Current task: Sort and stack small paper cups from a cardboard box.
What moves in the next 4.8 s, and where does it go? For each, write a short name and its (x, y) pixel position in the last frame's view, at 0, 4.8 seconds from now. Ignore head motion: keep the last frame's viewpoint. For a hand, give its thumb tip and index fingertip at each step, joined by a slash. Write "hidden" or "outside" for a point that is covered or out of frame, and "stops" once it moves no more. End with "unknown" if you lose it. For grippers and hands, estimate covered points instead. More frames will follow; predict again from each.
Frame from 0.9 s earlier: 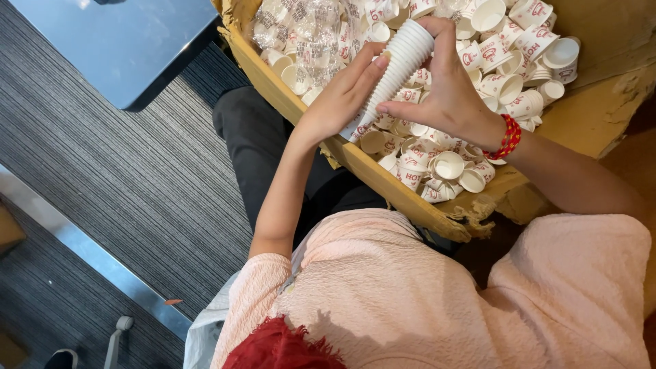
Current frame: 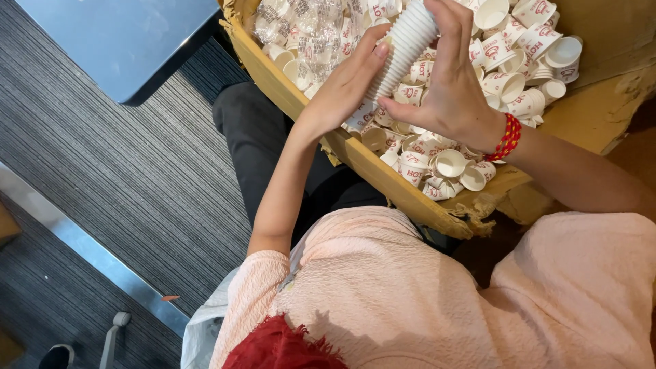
tall stack of white paper cups: (401, 51) (169, 94)
left hand: (382, 51)/(394, 31) (132, 90)/(144, 89)

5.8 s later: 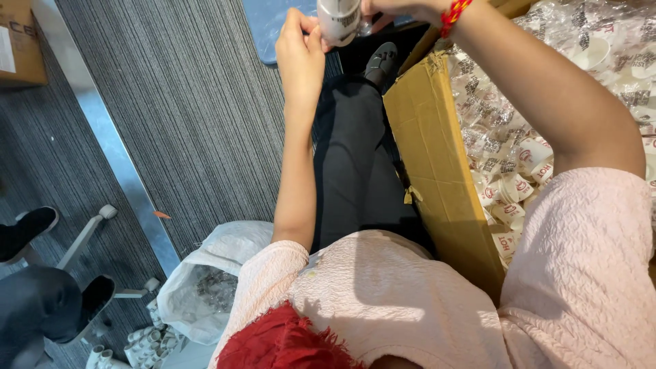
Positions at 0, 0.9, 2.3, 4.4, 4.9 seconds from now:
tall stack of white paper cups: (338, 21) (394, 109) (405, 126) hidden outside
clear printed plastic sleeve: (341, 21) (394, 109) (401, 119) hidden outside
left hand: (315, 25)/(309, 29) (418, 115)/(427, 113) (357, 105)/(356, 72) unknown
right hand: (354, 6)/(356, 18) (428, 157)/(427, 151) (415, 171)/(436, 118) (556, 91)/(611, 46) (595, 136)/(617, 118)

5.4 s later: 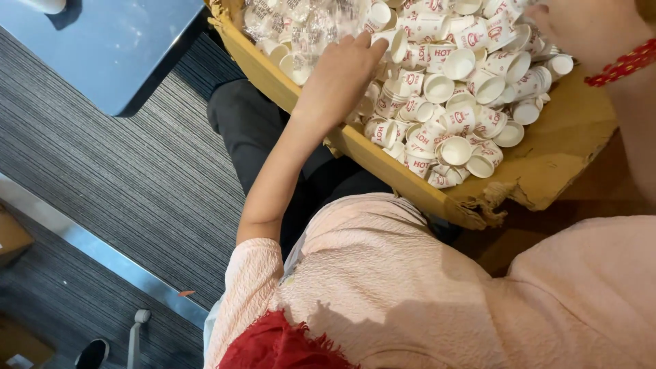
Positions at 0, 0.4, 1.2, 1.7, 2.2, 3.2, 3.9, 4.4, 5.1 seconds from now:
short stack of red-printed paper cups: hidden hidden (418, 58) (401, 44) (397, 63) (403, 64) (394, 58) (392, 78) (394, 71)
left hand: (365, 72)/(377, 50) (366, 88)/(376, 57) (405, 84)/(390, 14) (405, 74)/(395, 12) (401, 88)/(395, 10) (406, 94)/(397, 46) (408, 84)/(398, 9) (390, 101)/(398, 55) (392, 98)/(406, 35)
right hand: (518, 20)/(537, 6) (435, 26)/(433, 18) (413, 81)/(405, 47) (400, 68)/(400, 21) (394, 91)/(394, 38) (397, 84)/(416, 68) (425, 60)/(409, 39) (430, 105)/(432, 104) (412, 72)/(413, 68)

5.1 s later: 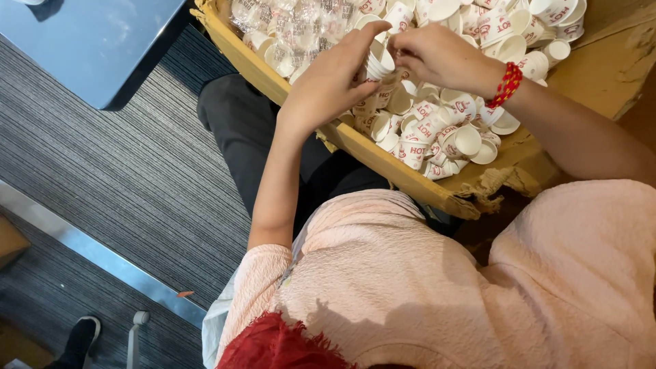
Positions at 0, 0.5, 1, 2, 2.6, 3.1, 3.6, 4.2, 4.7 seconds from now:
short stack of red-printed paper cups: (377, 62) (362, 33) (355, 24) (358, 26) (354, 27) (357, 28) (360, 29) (362, 27) (370, 45)
stack of red-printed paper cups: hidden hidden (407, 14) (411, 20) (427, 42) (430, 35) (451, 49) (435, 30) (421, 26)
left hand: (377, 89)/(387, 23) (373, 58)/outside (367, 45)/outside (370, 48)/outside (367, 49)/outside (369, 51)/outside (370, 52)/outside (372, 49)/outside (375, 72)/outside
right hand: (399, 61)/(399, 57) (386, 98)/(388, 85) (406, 32)/(415, 21) (406, 37)/(402, 25) (436, 46)/(420, 39) (427, 49)/(422, 32) (450, 62)/(442, 38) (431, 37)/(437, 25) unknown

